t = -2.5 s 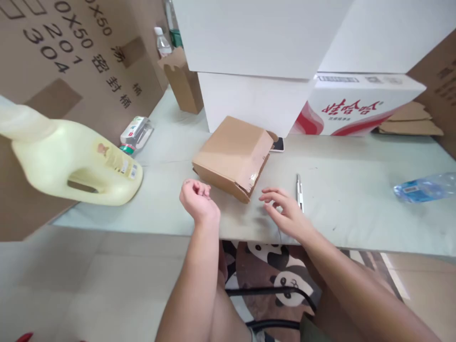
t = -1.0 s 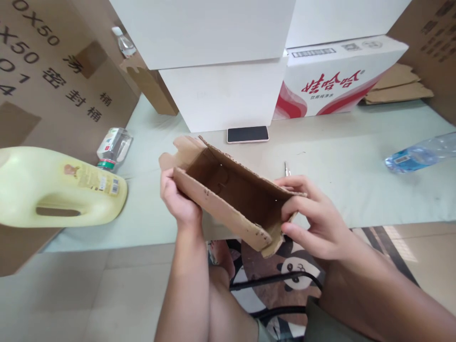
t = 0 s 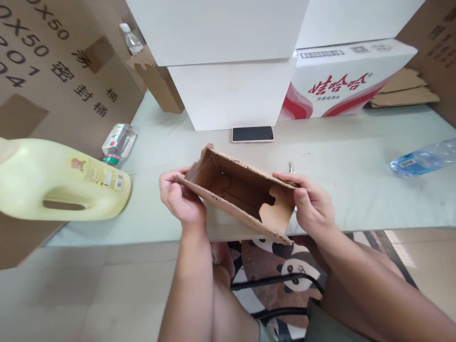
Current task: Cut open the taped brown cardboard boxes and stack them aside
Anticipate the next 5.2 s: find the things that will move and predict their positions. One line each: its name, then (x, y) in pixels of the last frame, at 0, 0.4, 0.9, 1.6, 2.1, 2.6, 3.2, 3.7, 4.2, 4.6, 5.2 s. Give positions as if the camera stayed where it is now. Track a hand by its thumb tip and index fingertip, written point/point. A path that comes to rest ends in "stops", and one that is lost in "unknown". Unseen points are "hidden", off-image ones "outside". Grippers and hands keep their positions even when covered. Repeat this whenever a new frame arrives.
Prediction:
brown cardboard box with clear tape: (239, 195) (246, 198) (250, 200) (256, 200) (258, 201) (259, 201) (254, 201) stops
white utility knife: (291, 169) (291, 169) (291, 169) (296, 176) (361, 172) (363, 163) (303, 219) (290, 221) stops
left hand: (173, 182)/(180, 183) (186, 181)/(192, 182) (206, 175)/(215, 169) (205, 176)/(217, 170) stops
right hand: (295, 188)/(275, 179) (318, 182)/(281, 187) (282, 192)/(272, 196) (293, 180)/(287, 169) (351, 149)/(351, 132) (361, 156)/(333, 168) (272, 209)/(257, 202) (262, 215)/(250, 199) (263, 210)/(253, 194) stops

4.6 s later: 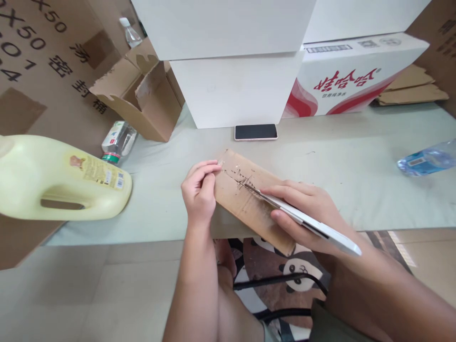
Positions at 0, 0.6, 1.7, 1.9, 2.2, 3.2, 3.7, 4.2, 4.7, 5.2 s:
brown cardboard box with clear tape: (257, 200) (257, 200) (258, 199) (261, 200) (261, 200) (242, 147) (249, 154) (241, 156) (238, 156) (233, 156)
white utility knife: (305, 219) (304, 221) (309, 220) (367, 200) (310, 184) (318, 173) (318, 173) (318, 173) (318, 173) (309, 182)
left hand: (211, 173)/(222, 170) (210, 174)/(222, 171) (210, 173)/(222, 169) (210, 173)/(221, 169) (210, 173)/(221, 169) (199, 171)/(202, 168) (227, 169)/(215, 171) (213, 166)/(217, 164) (203, 167)/(209, 164) (197, 170)/(203, 165)
right hand: (271, 210)/(260, 195) (270, 210)/(258, 195) (273, 209)/(261, 194) (346, 186)/(318, 178) (302, 172)/(299, 172) (285, 192)/(270, 169) (279, 184)/(282, 160) (271, 196)/(272, 179) (275, 193)/(277, 178) (294, 177)/(295, 175)

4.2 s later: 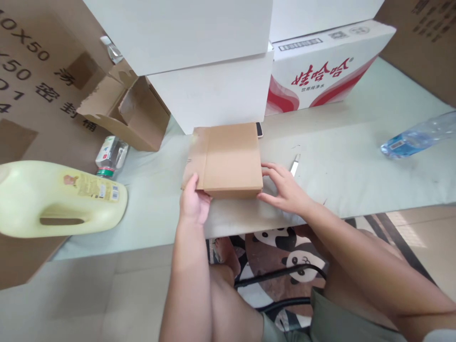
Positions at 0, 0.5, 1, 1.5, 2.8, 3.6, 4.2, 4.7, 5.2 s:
brown cardboard box with clear tape: (224, 159) (222, 158) (218, 160) (221, 158) (220, 162) (215, 157) (221, 153) (231, 146) (201, 145)
white utility knife: (294, 167) (294, 167) (292, 176) (283, 182) (282, 206) (285, 206) (283, 182) (289, 157) (288, 169)
left hand: (198, 172)/(203, 169) (188, 174)/(195, 169) (183, 177)/(189, 172) (185, 174)/(190, 169) (185, 174)/(190, 172) (185, 171)/(185, 169) (182, 173)/(189, 167) (186, 171)/(198, 161) (168, 178)/(177, 168)
right hand: (256, 194)/(256, 177) (259, 191)/(260, 176) (278, 173)/(281, 171) (282, 185)/(272, 180) (277, 203)/(266, 203) (278, 205)/(268, 205) (277, 182)/(267, 177) (259, 186)/(263, 152) (279, 173)/(278, 153)

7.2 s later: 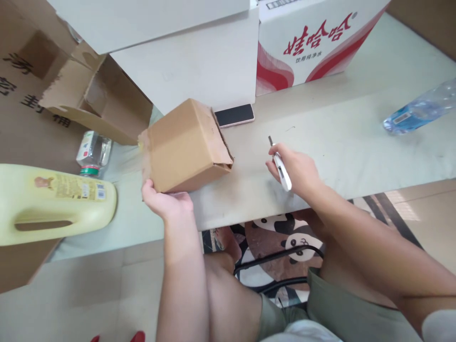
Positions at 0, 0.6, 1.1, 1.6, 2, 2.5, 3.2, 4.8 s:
brown cardboard box with clear tape: (185, 147) (204, 142) (208, 141) (211, 144) (210, 146) (216, 149) (218, 147) (222, 147)
white utility knife: (281, 166) (271, 151) (271, 151) (271, 151) (271, 151) (271, 151) (271, 151) hidden
left hand: (151, 177)/(153, 166) (166, 168)/(173, 158) (167, 164)/(177, 155) (174, 164)/(186, 155) (172, 165)/(184, 153) (166, 164)/(181, 150) (192, 162)/(182, 154) (181, 169)/(183, 155)
right hand: (271, 163)/(269, 156) (249, 185)/(242, 168) (256, 177)/(249, 177) (255, 175)/(247, 156) (248, 184)/(244, 162) (246, 186)/(245, 163) (269, 148)/(271, 167) (273, 148)/(275, 161)

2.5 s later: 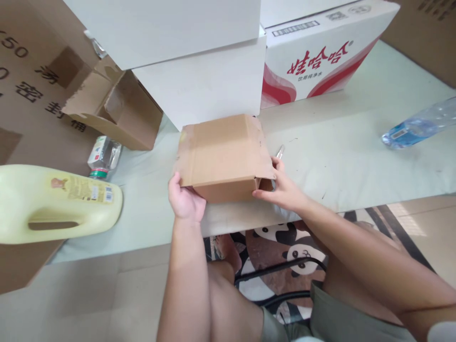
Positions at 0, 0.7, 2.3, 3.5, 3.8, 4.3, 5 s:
left hand: (177, 170)/(190, 157) (201, 169)/(190, 161) (190, 175)/(192, 162) (192, 174)/(194, 165) (193, 174)/(193, 167) (192, 174)/(192, 166) (193, 172)/(191, 163)
right hand: (251, 194)/(250, 171) (274, 158)/(275, 176) (278, 158)/(279, 170) (275, 162)/(277, 173) stops

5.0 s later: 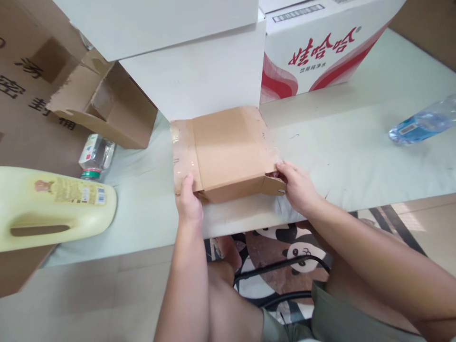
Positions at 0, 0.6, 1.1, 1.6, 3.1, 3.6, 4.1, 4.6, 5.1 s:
brown cardboard box with clear tape: (226, 154) (229, 153) (246, 157) (227, 180) hidden hidden hidden hidden hidden
brown cardboard box with perforated seam: (105, 105) (105, 105) (105, 105) (105, 105) (105, 105) (105, 105) (123, 129) (235, 194) (249, 184)
left hand: (188, 173)/(186, 162) (176, 170)/(186, 160) (173, 170)/(178, 170) (165, 173)/(181, 175) (160, 173)/(170, 175) (128, 193)/(129, 194) (104, 219)/(108, 220) (112, 201)/(175, 182) (193, 169)/(202, 164)
right hand: (273, 163)/(278, 175) (267, 173)/(267, 161) (304, 145)/(298, 152) (292, 153)/(291, 162) unknown

